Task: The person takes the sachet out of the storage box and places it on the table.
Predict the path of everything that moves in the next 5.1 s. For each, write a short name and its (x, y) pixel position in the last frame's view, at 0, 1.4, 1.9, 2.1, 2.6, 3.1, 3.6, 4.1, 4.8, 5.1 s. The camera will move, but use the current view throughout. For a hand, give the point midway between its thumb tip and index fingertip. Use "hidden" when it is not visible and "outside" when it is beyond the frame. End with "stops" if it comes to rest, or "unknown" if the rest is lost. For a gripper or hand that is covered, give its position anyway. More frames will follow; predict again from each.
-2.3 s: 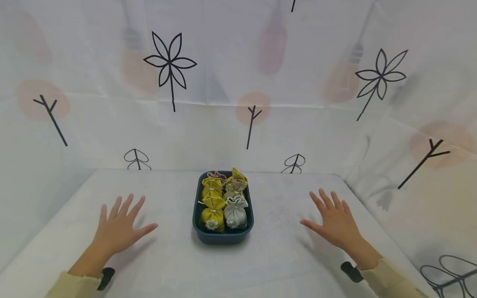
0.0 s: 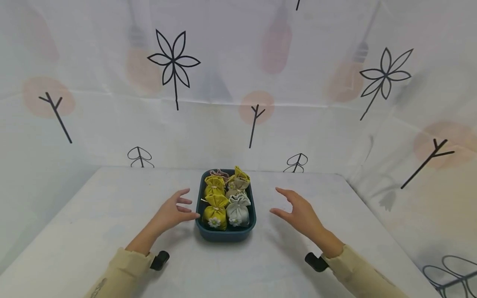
pale gray drawstring sachet: (238, 210) (238, 210) (238, 210) (238, 210) (238, 212) (238, 209) (239, 204) (242, 200) (259, 198) (269, 197)
right hand: (280, 201) (255, 198) (248, 200) (246, 199) (245, 200) (247, 197) (250, 189) (255, 184) (274, 183) (282, 182)

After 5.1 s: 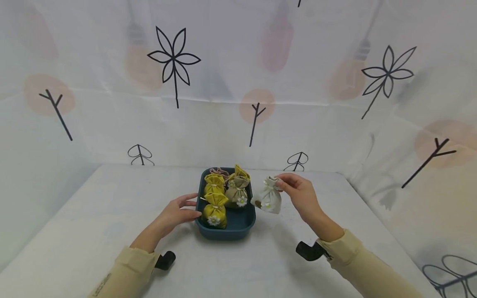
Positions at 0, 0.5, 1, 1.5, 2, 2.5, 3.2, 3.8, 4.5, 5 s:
pale gray drawstring sachet: (269, 196) (275, 195) (274, 190) (275, 187) (273, 188) stops
right hand: (282, 181) (288, 178) (287, 176) (287, 173) (285, 175) (288, 176) (295, 179) (286, 180) (270, 178) (260, 178)

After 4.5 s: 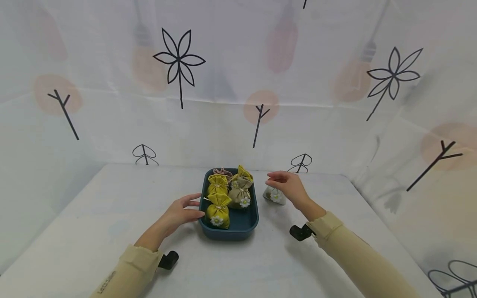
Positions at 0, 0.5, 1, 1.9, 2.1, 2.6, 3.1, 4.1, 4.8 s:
beige drawstring sachet: (240, 194) (240, 194) (240, 194) (240, 195) (240, 194) (242, 188) (245, 185) (269, 192) (284, 198)
right hand: (274, 179) (263, 179) (256, 181) (249, 182) (250, 179) (254, 172) (259, 171) (284, 177) (301, 184)

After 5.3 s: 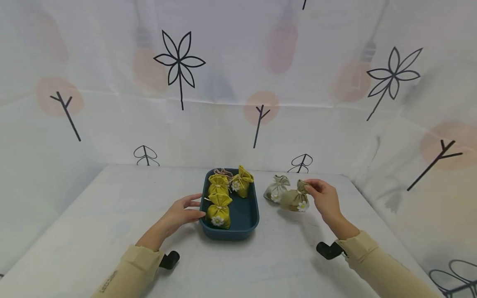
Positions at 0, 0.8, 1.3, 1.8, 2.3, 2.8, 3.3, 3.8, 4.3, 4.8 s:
right hand: (312, 184) (316, 182) (316, 182) (318, 181) (308, 182) (295, 180) (281, 179) (266, 172) (260, 169) (254, 172)

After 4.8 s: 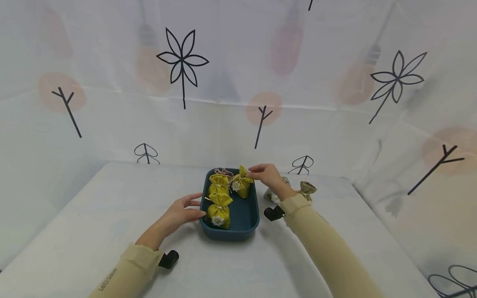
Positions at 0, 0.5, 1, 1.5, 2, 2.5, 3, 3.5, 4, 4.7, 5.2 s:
yellow drawstring sachet: (242, 183) (241, 184) (242, 181) (248, 176) (259, 178) (270, 189) (278, 201) (280, 207) stops
right hand: (255, 173) (252, 174) (254, 169) (262, 163) (275, 165) (288, 175) (296, 187) (298, 193) (294, 191) (281, 184) (266, 181)

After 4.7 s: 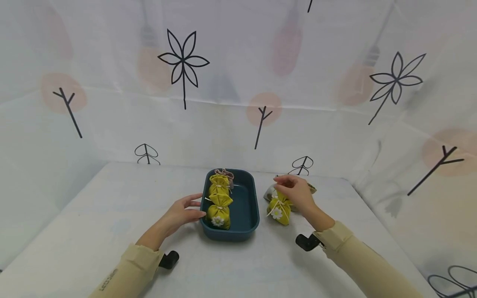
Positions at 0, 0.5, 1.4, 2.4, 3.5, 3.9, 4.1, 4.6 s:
yellow drawstring sachet: (219, 212) (219, 212) (219, 212) (219, 211) (232, 195) (244, 200) (249, 202) (267, 208)
right hand: (282, 184) (266, 182) (236, 190) (228, 196) (248, 178) (260, 183) (265, 186) (284, 192)

